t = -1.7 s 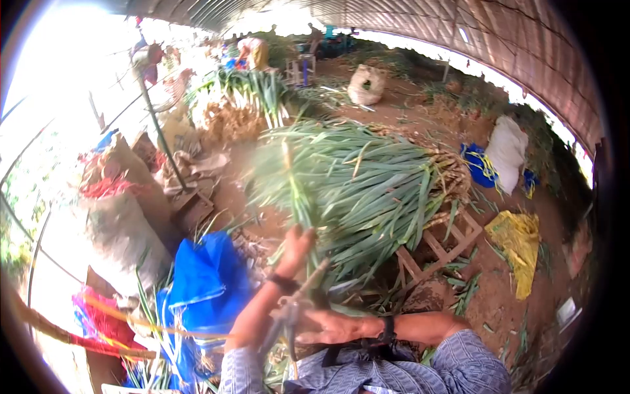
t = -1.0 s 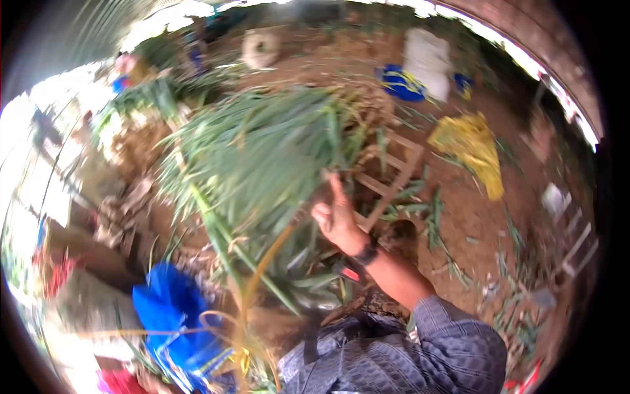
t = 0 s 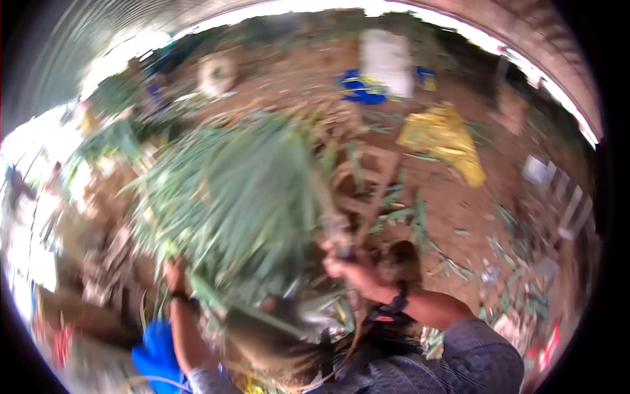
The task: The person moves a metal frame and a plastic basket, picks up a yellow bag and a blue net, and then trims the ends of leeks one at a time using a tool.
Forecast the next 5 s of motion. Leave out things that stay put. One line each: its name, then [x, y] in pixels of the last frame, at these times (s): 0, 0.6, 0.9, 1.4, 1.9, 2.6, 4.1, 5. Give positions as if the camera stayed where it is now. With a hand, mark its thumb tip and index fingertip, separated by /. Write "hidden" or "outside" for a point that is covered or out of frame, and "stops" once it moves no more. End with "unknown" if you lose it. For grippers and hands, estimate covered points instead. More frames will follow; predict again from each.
spray gun with hose: [338, 231] [420, 217] [454, 153] [426, 191] [417, 198] [410, 205] hidden hidden
long leek: [173, 251] [134, 249] [92, 230] [326, 233] [330, 203] [351, 214] [390, 171] hidden
left hand: [182, 255]/[180, 255] [141, 253]/[148, 258] [102, 236]/[104, 231] [320, 267]/[316, 266] [324, 223]/[316, 219] [362, 239]/[359, 228] [405, 188]/[396, 175] [442, 41]/[443, 54]
right hand: [331, 262]/[327, 247] [405, 234]/[405, 228] [441, 156]/[443, 167] [427, 196]/[423, 202] [412, 199]/[410, 208] [407, 205]/[403, 213] [431, 170]/[421, 185] [501, 148]/[502, 155]

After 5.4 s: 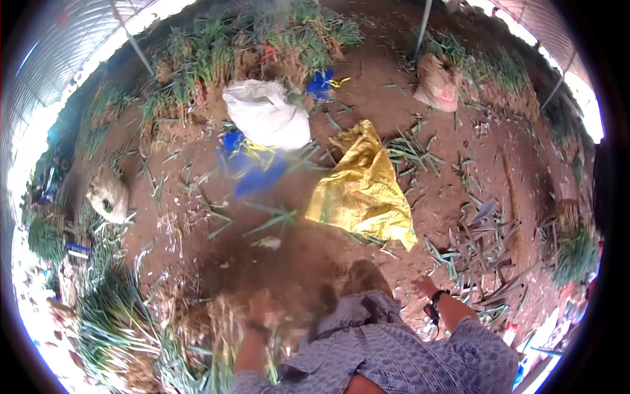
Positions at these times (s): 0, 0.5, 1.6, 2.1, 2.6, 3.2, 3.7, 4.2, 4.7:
yellow woven sack: [362, 189] [362, 189] [356, 203] [363, 188] [366, 185] [349, 197] [331, 179] [282, 118] [227, 167]
blue net bags with yellow drawstrings: [253, 164] [253, 164] [265, 170] [240, 190] [221, 179] [233, 168] [227, 158] [216, 155] [267, 239]
left hand: [269, 295]/[268, 292] [258, 193]/[255, 194] [257, 154]/[255, 156] [230, 180]/[230, 185] [205, 165]/[204, 168] [225, 162]/[218, 162] [225, 154]/[225, 155] [217, 152]/[218, 154] [265, 235]/[267, 236]
right hand: [410, 283]/[413, 283] [353, 181]/[358, 182] [337, 171]/[339, 167] [357, 182]/[361, 187] [357, 183]/[361, 190] [321, 163]/[327, 166] [304, 141]/[308, 142] [237, 110]/[240, 111] [205, 186]/[207, 186]

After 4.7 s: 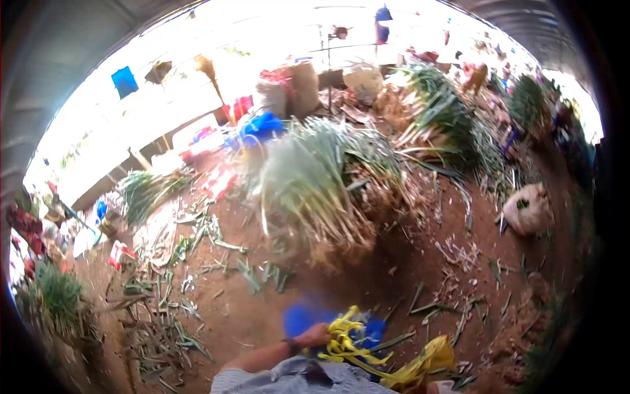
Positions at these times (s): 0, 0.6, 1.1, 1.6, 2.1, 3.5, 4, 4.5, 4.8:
yellow woven sack: [423, 364] [203, 200] [140, 251] [148, 206] [153, 160] [212, 94] [222, 112] [224, 116] [223, 119]
blue net bags with yellow drawstrings: [337, 333] [255, 307] [142, 300] [136, 236] [130, 195] [166, 166] [171, 161] [173, 164] [181, 153]
left hand: [337, 337]/[336, 336] [190, 265]/[194, 261] [123, 261]/[127, 259] [123, 199]/[127, 199] [112, 175]/[116, 177] [161, 146]/[162, 150] stops
right hand: [432, 336]/[432, 337] [169, 257]/[165, 264] [141, 242]/[143, 246] [149, 199]/[149, 200] [157, 158]/[156, 157] [209, 97]/[209, 96] [221, 114]/[224, 114] [220, 123]/[225, 121] [181, 125]/[184, 128]

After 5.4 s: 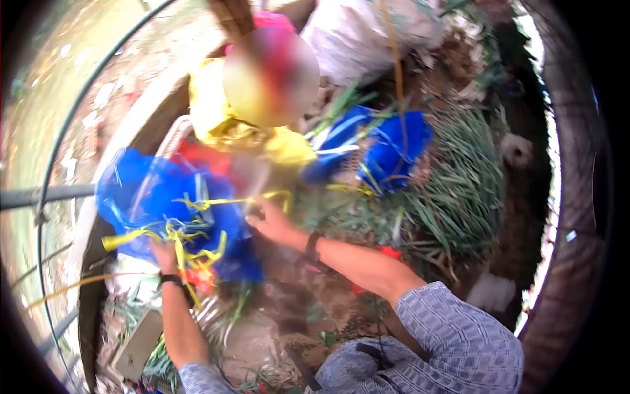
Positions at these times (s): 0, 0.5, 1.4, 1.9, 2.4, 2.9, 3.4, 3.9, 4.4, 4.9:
spray gun with hose: hidden hidden hidden hidden hidden [456, 251] [482, 263] [465, 287] [474, 303] [448, 277]
blue net bags with yellow drawstrings: [177, 217] [205, 219] [205, 219] [205, 219] hidden hidden hidden hidden hidden hidden
left hand: [169, 243]/[155, 236] [332, 341]/[330, 332] [338, 351]/[339, 348] [425, 340]/[422, 337] [461, 288]/[459, 285] [449, 249]/[451, 249] [480, 256]/[478, 256] [442, 286]/[445, 287] [458, 284]/[456, 285] [445, 250]/[449, 246]
right hand: [251, 217]/[257, 197] [361, 329]/[361, 326] [388, 361]/[383, 359] [414, 374]/[410, 377] [435, 345]/[431, 347] [446, 281]/[444, 279] [442, 290]/[439, 287] [464, 285]/[461, 281] [469, 295]/[469, 295] [440, 282]/[435, 285]

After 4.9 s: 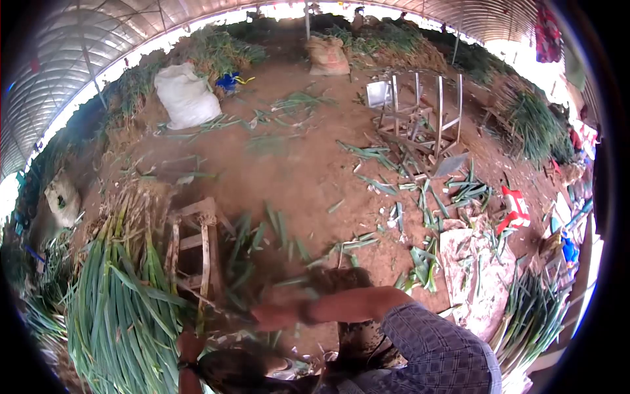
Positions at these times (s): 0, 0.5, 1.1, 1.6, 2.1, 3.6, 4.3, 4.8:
spray gun with hose: [224, 313] [235, 260] [250, 241] [234, 275] [233, 307] [215, 284] [216, 279] [233, 289]
long leek: [201, 315] [187, 302] [189, 297] [187, 298] [188, 295] [198, 326] [197, 320] [206, 338]
left hand: [205, 336]/[194, 329] [194, 320]/[185, 314] [196, 312]/[187, 311] [196, 311]/[187, 308] [194, 309]/[188, 306] [211, 356]/[209, 343] [211, 340]/[210, 340] [220, 362]/[215, 356]
right hand: [250, 327]/[260, 321] [247, 290]/[252, 280] [255, 261]/[269, 261] [251, 292]/[262, 283] [253, 318]/[252, 308] [230, 299]/[236, 289] [229, 297]/[242, 291] [246, 300]/[257, 299]

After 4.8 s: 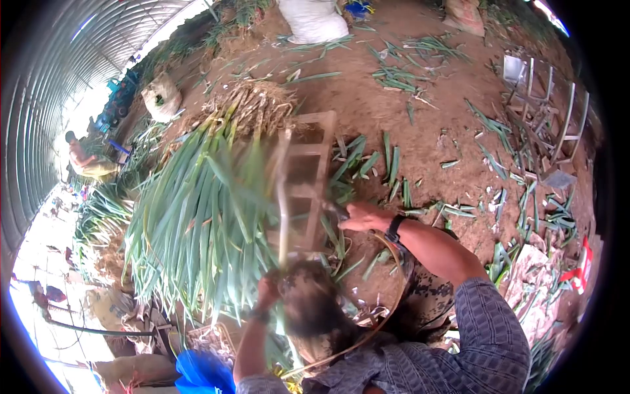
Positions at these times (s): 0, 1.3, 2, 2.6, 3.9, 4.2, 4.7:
spray gun with hose: [335, 209] [346, 188] [312, 187] [281, 222] [277, 210] [280, 205] [284, 196]
long leek: [283, 251] [302, 198] [293, 191] stops
long leek: hidden hidden [239, 171] [234, 201] [255, 233] [257, 237] [259, 243]
left hand: [284, 279]/[282, 271] [292, 220]/[286, 213] [249, 211]/[238, 193] [248, 249]/[239, 239] [275, 256]/[268, 254] [270, 259]/[272, 261] [270, 264]/[273, 267]
right hand: [343, 224]/[355, 227] [359, 215]/[364, 208] [324, 211]/[333, 207] [302, 233]/[307, 220] [296, 224]/[304, 215] stops

